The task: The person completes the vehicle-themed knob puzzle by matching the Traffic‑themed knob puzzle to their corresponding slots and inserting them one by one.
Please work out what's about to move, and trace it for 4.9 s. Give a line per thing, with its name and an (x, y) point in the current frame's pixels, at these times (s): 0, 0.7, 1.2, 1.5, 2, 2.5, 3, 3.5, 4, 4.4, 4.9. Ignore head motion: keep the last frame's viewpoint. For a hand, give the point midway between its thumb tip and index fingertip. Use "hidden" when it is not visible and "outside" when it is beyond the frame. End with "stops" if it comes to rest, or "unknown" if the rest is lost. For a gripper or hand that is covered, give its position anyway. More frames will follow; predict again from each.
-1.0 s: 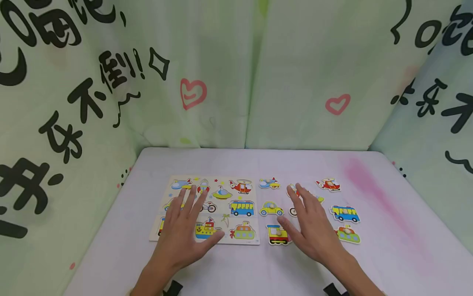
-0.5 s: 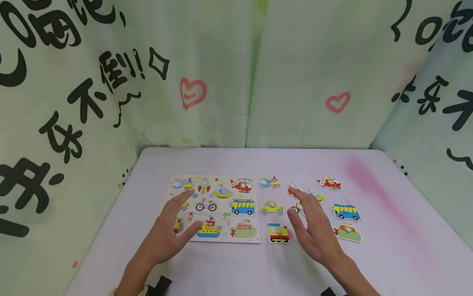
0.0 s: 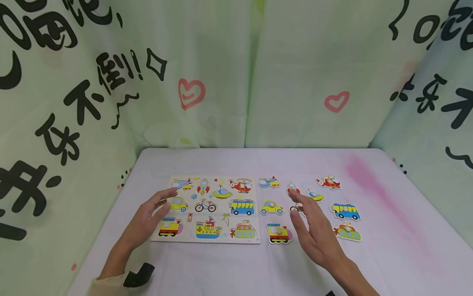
left hand: (183, 197) (170, 198) (172, 212) (170, 214) (168, 216) stops
right hand: (295, 201) (295, 204) (289, 203) (284, 200) (277, 192) (274, 180) (274, 175) (273, 177) (273, 178) stops

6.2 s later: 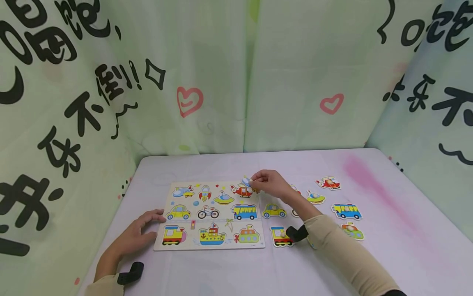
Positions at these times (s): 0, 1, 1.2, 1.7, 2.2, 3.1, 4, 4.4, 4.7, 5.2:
blue and yellow airplane puzzle piece: (250, 183) (212, 191) (206, 194) (192, 194) (185, 193) stops
right hand: (257, 182) (222, 191) (215, 193) (203, 193) (197, 191) (191, 188) stops

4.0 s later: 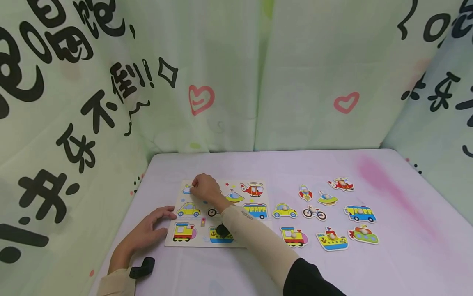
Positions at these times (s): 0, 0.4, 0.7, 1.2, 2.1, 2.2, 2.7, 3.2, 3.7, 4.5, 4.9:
right hand: (200, 187) (199, 185) (200, 184) (199, 187) (214, 184) (217, 184) (229, 186) (246, 186) (258, 187) (288, 184) (299, 182)

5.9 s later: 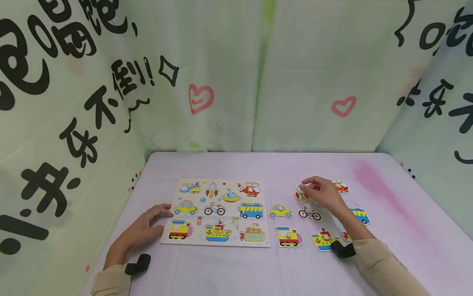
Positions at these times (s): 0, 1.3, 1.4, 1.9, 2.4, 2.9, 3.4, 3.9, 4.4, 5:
red-finned rocket puzzle piece: (301, 194) (301, 195) (302, 195) (301, 192) (298, 187) (290, 185) (277, 183) (265, 185) (256, 186) (244, 187)
right hand: (306, 184) (304, 192) (304, 192) (305, 189) (302, 183) (294, 182) (281, 179) (270, 181) (262, 182) (249, 185)

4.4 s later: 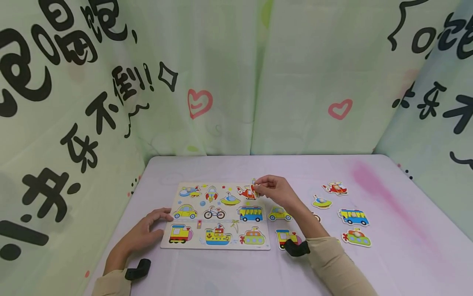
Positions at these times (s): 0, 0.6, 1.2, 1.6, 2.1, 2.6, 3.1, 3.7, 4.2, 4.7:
red-finned rocket puzzle piece: (256, 188) (244, 190) (232, 193) (224, 194) (217, 195) (212, 196) stops
right hand: (261, 184) (249, 187) (238, 191) (230, 191) (223, 191) (219, 191) (217, 192) (217, 193) (217, 192) (219, 188)

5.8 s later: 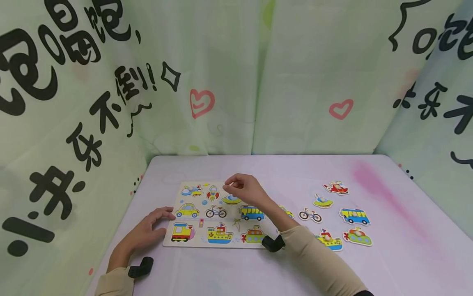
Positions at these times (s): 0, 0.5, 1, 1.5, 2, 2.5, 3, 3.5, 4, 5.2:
right hand: (232, 187) (243, 183) (261, 180) (278, 178) (293, 180) (304, 183) (311, 188) (317, 194) (322, 195) (324, 199)

